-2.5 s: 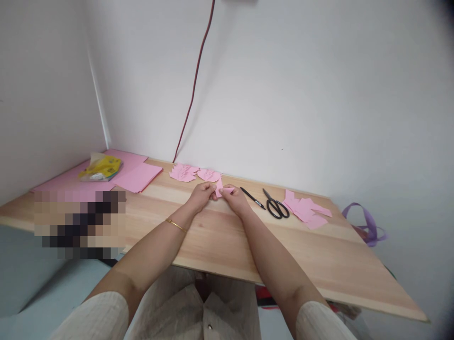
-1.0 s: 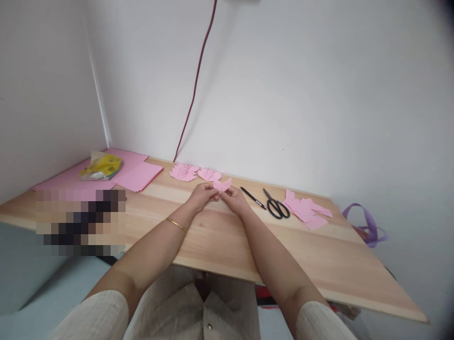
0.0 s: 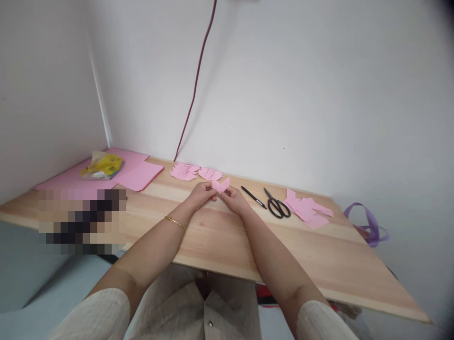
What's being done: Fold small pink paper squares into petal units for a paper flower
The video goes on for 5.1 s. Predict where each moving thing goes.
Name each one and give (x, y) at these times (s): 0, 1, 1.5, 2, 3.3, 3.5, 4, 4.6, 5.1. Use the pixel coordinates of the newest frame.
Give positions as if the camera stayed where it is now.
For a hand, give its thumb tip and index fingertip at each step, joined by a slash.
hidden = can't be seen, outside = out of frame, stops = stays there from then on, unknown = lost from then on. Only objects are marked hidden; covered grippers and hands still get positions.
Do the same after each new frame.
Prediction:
right hand: (219, 193)/(217, 193) (220, 191)/(221, 194) (221, 190)/(220, 191) (223, 188)/(220, 191) (225, 187)/(224, 190) (234, 181)/(233, 185) (224, 187)/(223, 191) stops

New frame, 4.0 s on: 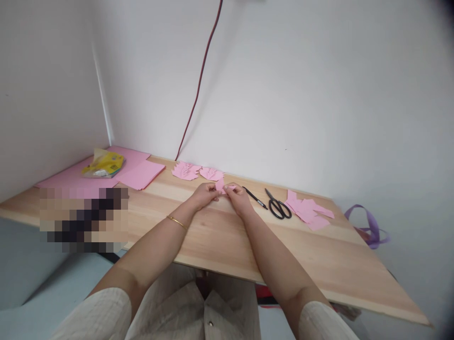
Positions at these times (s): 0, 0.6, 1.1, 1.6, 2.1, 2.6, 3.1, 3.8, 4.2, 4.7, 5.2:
small folded pink paper piece: (220, 186) (222, 186) (225, 193) (226, 194) (227, 192) (226, 192) (223, 183) stops
left hand: (224, 193)/(220, 194) (224, 191)/(218, 195) (224, 193)/(218, 197) (224, 194)/(217, 199) (223, 193)/(218, 198) (223, 194)/(218, 196) (221, 190)/(217, 192) (218, 188)/(212, 188) (218, 191)/(214, 191) stops
right hand: (226, 187)/(225, 191) (225, 188)/(226, 194) (226, 188)/(226, 194) (226, 187)/(225, 192) (229, 186)/(227, 183) (235, 182)/(233, 184) (224, 190)/(225, 184) (225, 191)/(226, 178) (222, 193)/(221, 191) stops

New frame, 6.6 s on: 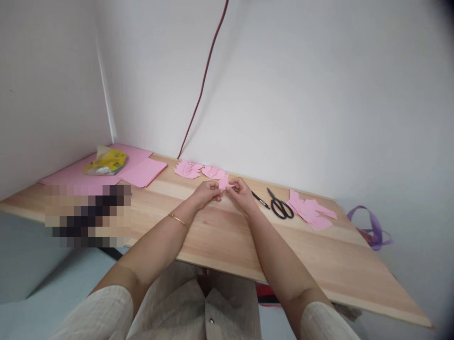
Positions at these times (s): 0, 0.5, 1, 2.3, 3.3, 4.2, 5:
right hand: (227, 188)/(230, 185) (224, 190)/(224, 191) stops

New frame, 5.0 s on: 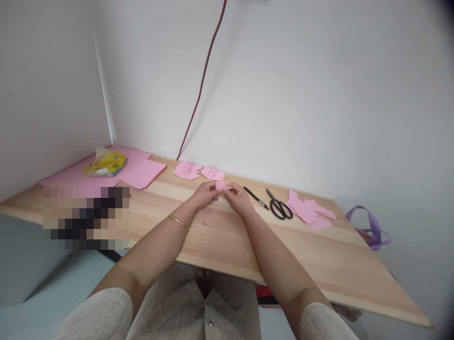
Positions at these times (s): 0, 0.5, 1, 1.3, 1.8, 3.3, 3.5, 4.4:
left hand: (225, 191)/(221, 192) (224, 193)/(221, 193) (219, 192)/(216, 194) (220, 193)/(216, 195) (214, 190)/(211, 192) (223, 191)/(218, 194) (224, 192)/(222, 194) (221, 192)/(218, 194)
right hand: (225, 190)/(224, 191) (226, 194)/(224, 193) (231, 192)/(230, 192) (231, 192)/(232, 193) (241, 186)/(241, 187) (224, 190)/(223, 193) stops

